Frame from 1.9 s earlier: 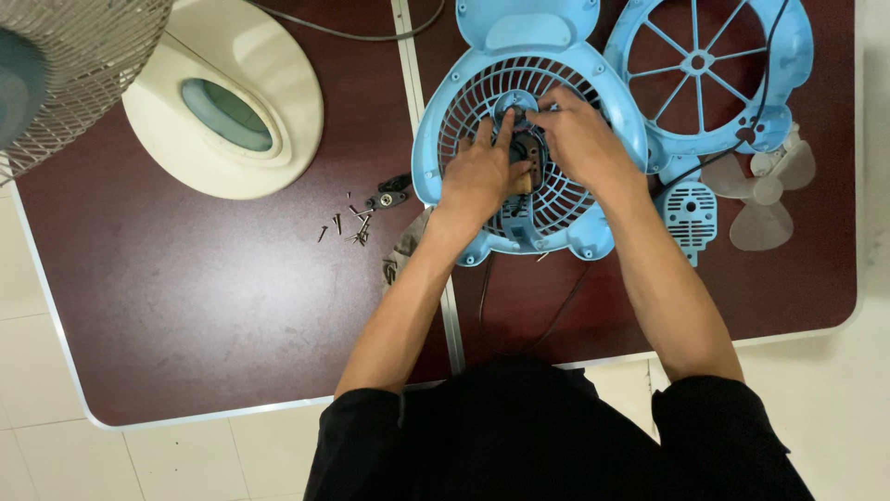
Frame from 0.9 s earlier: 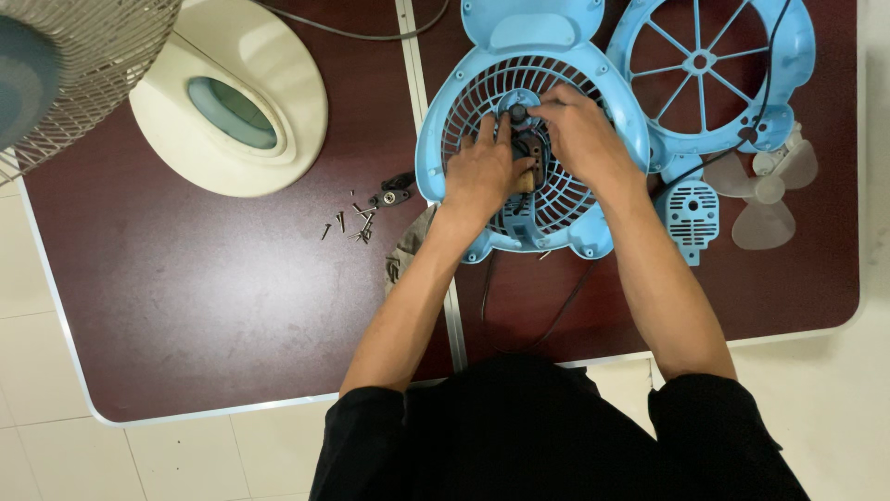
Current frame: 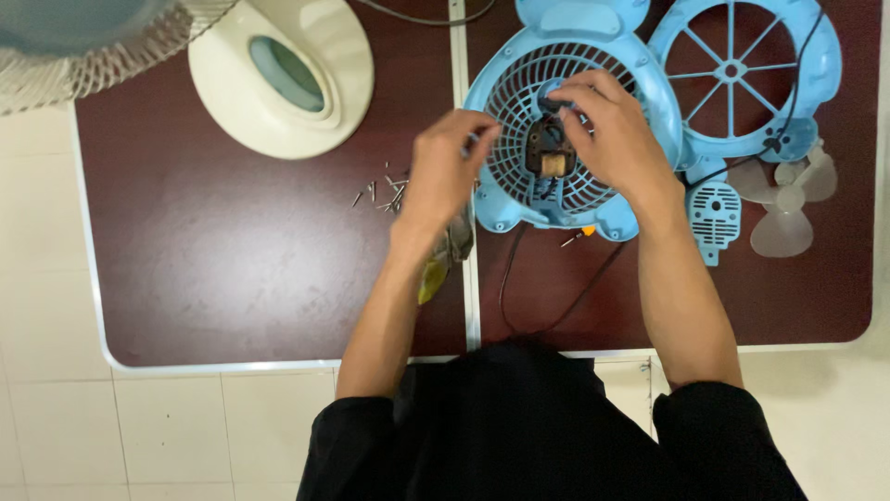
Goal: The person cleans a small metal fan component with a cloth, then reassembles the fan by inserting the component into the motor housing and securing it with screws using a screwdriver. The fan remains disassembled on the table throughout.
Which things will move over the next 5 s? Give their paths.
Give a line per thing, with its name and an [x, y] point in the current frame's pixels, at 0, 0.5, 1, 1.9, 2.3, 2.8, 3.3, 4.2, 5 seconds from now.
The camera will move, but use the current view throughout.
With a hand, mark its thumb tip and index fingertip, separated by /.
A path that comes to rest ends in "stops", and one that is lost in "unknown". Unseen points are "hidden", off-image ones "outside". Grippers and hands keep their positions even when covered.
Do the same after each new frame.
orange and black screwdriver: [587, 231] [587, 231] [587, 231] [587, 231] [615, 254] [624, 257] [617, 252] [611, 248] [679, 173]
small metal screw: hidden hidden hidden [516, 160] [515, 168] [548, 211] [543, 201] [540, 202] [614, 118]
left hand: [493, 129]/[489, 121] [393, 157]/[384, 147] [380, 147]/[378, 146] [505, 154]/[515, 154] [506, 164]/[517, 164] [531, 194]/[543, 188] [529, 197]/[540, 187] [528, 196]/[545, 179] [524, 153]/[523, 164]
right hand: [563, 116]/[555, 96] [603, 112]/[598, 100] [658, 129]/[690, 87] [612, 223]/[627, 186] [615, 260]/[619, 236] [619, 250]/[632, 228] [610, 245]/[626, 224] [605, 247]/[619, 219] [680, 175]/[681, 154]

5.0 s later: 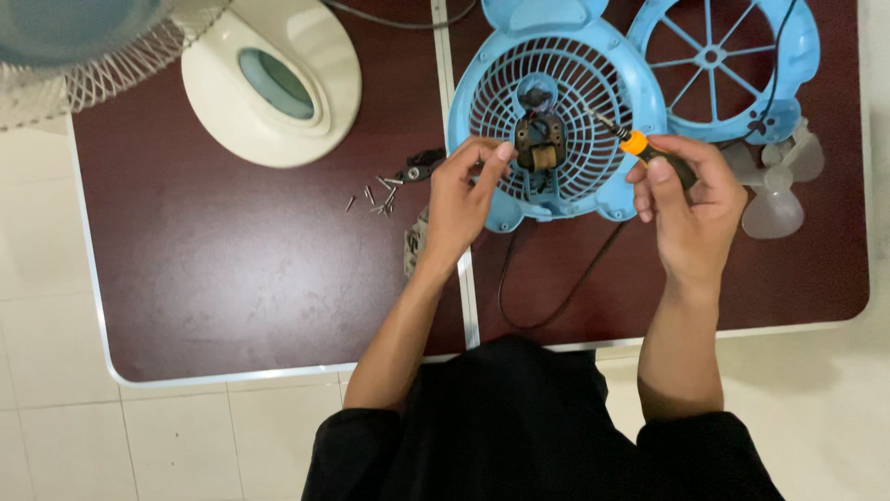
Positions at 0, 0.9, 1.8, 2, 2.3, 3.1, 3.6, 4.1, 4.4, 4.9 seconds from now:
orange and black screwdriver: [644, 149] [572, 89] [553, 93] [549, 88] [543, 86] [534, 77] [529, 72] stops
small metal screw: [588, 111] [526, 87] [515, 94] hidden hidden hidden hidden hidden hidden hidden
left hand: [506, 149]/[506, 161] [547, 173]/[542, 152] [549, 178]/[538, 151] [549, 178]/[538, 149] [549, 178]/[536, 151] [535, 168]/[546, 130] [526, 172]/[544, 125] [526, 176]/[548, 135] [529, 174]/[549, 137] [522, 178]/[547, 135]
right hand: [654, 161]/[654, 142] [574, 88]/[577, 82] [553, 93]/[557, 84] [547, 89]/[551, 77] [538, 85]/[545, 75] [521, 83]/[534, 59] [521, 79]/[526, 44] [524, 73]/[520, 39] [529, 65]/[521, 29] [528, 62]/[521, 42]

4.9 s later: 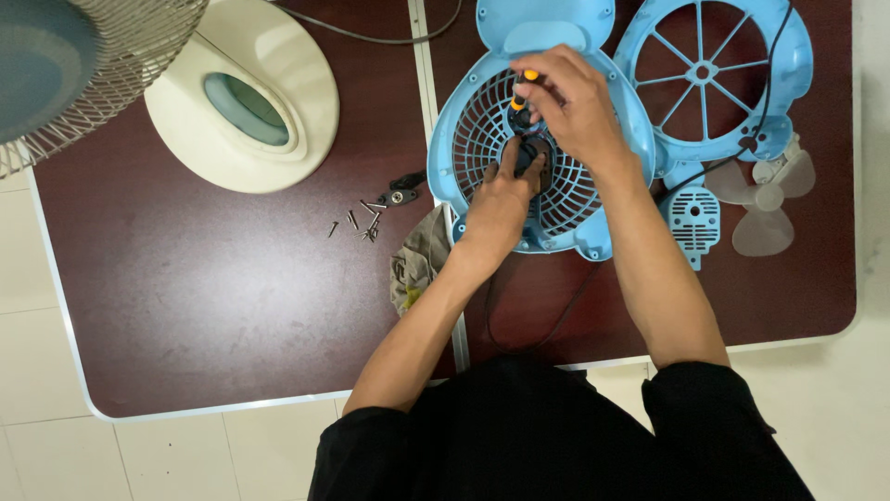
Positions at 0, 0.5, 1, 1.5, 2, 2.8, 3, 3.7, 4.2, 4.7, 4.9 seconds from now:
orange and black screwdriver: [523, 92] [521, 97] [519, 100] [515, 92] [525, 96] [524, 101] [517, 98] [519, 102] [503, 113] stops
right hand: [520, 88]/[512, 67] [526, 90]/[509, 71] [515, 97]/[510, 80] [525, 87]/[510, 68] [526, 84]/[515, 76] [521, 91]/[516, 82] [519, 97]/[505, 78] [519, 97]/[502, 74] [506, 128]/[504, 101] [498, 121]/[506, 95] [511, 115]/[508, 101]

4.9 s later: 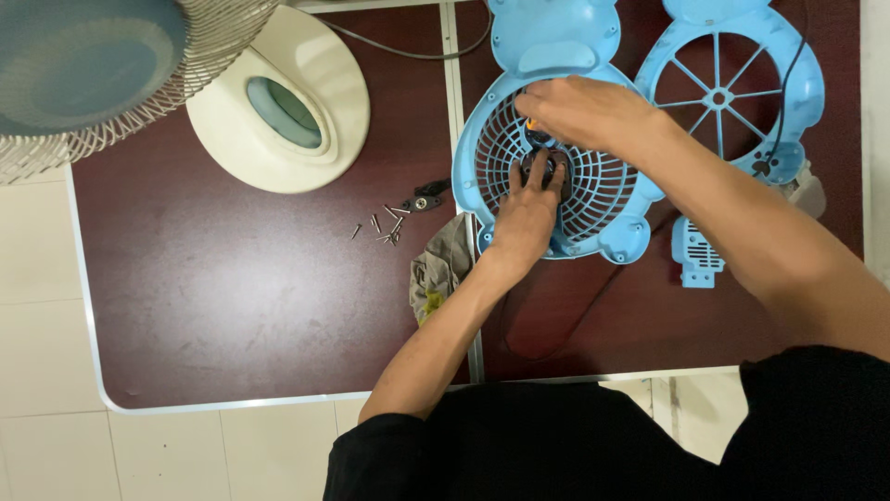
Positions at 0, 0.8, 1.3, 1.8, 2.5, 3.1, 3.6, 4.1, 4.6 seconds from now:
orange and black screwdriver: [531, 121] [535, 121] [542, 114] [535, 116] [542, 112] [597, 105] [574, 114] [560, 134] [585, 124]
left hand: [540, 213]/[560, 164] [542, 208]/[561, 162] [539, 215]/[562, 163] [541, 208]/[561, 163] [541, 212]/[562, 163] [564, 216]/[569, 199] [533, 195]/[535, 186] [545, 220]/[547, 178] [553, 225]/[548, 181]
right hand: [542, 127]/[540, 113] [541, 134]/[542, 115] [544, 129]/[538, 107] [535, 131]/[541, 112] [541, 126]/[544, 109] [572, 114]/[608, 100] [549, 127]/[563, 116] [545, 145]/[551, 138] [562, 134]/[568, 135]

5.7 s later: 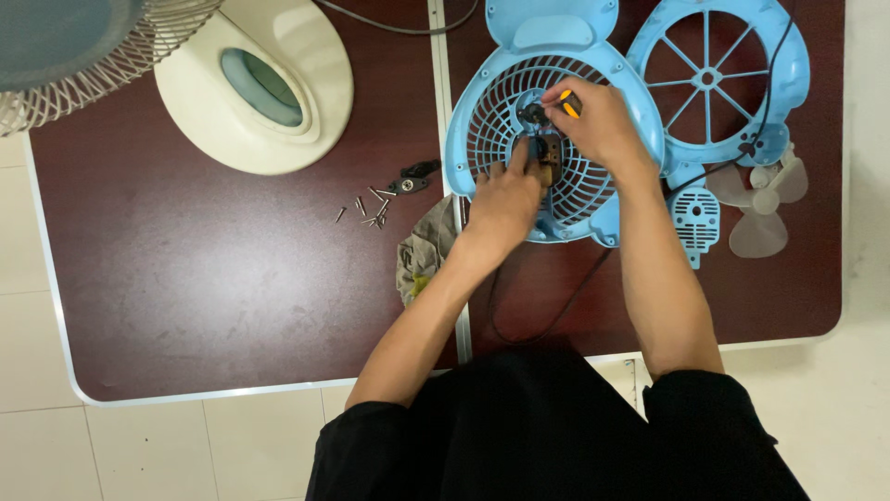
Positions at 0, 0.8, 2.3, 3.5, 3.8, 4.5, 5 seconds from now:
orange and black screwdriver: [570, 104] [560, 102] [568, 105] [560, 141] [553, 134] [560, 129] [564, 117]
left hand: [533, 197]/[531, 172] [529, 169]/[534, 113] [521, 119]/[523, 111] [519, 120]/[519, 112] [523, 116]/[522, 107] [520, 115]/[519, 104] [525, 118]/[524, 113]
right hand: [547, 112]/[548, 99] [540, 103]/[545, 95] [542, 110]/[547, 98] [547, 166]/[542, 131] [545, 146]/[547, 131] [541, 138]/[541, 124] [542, 121]/[550, 112]

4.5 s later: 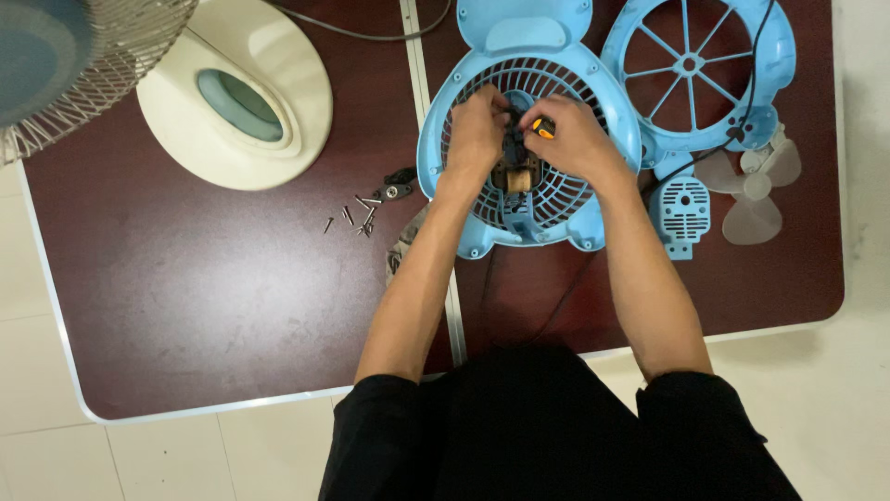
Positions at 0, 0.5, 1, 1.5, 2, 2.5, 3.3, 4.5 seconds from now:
orange and black screwdriver: [542, 128] [546, 115] [540, 123] [536, 115] [532, 111] [533, 115] [538, 123] [528, 210]
left hand: [502, 115]/[501, 105] [507, 118]/[506, 114] [498, 127]/[502, 115] [488, 133]/[499, 104] [487, 135]/[497, 107] [500, 124]/[505, 102] [364, 167]/[359, 162] [362, 191]/[354, 171]
right hand: [523, 138]/[523, 124] [524, 121]/[531, 111] [521, 131]/[527, 112] [515, 118]/[520, 104] [514, 110]/[521, 101] [516, 121]/[517, 103] [517, 128]/[517, 109] [492, 234]/[494, 201]

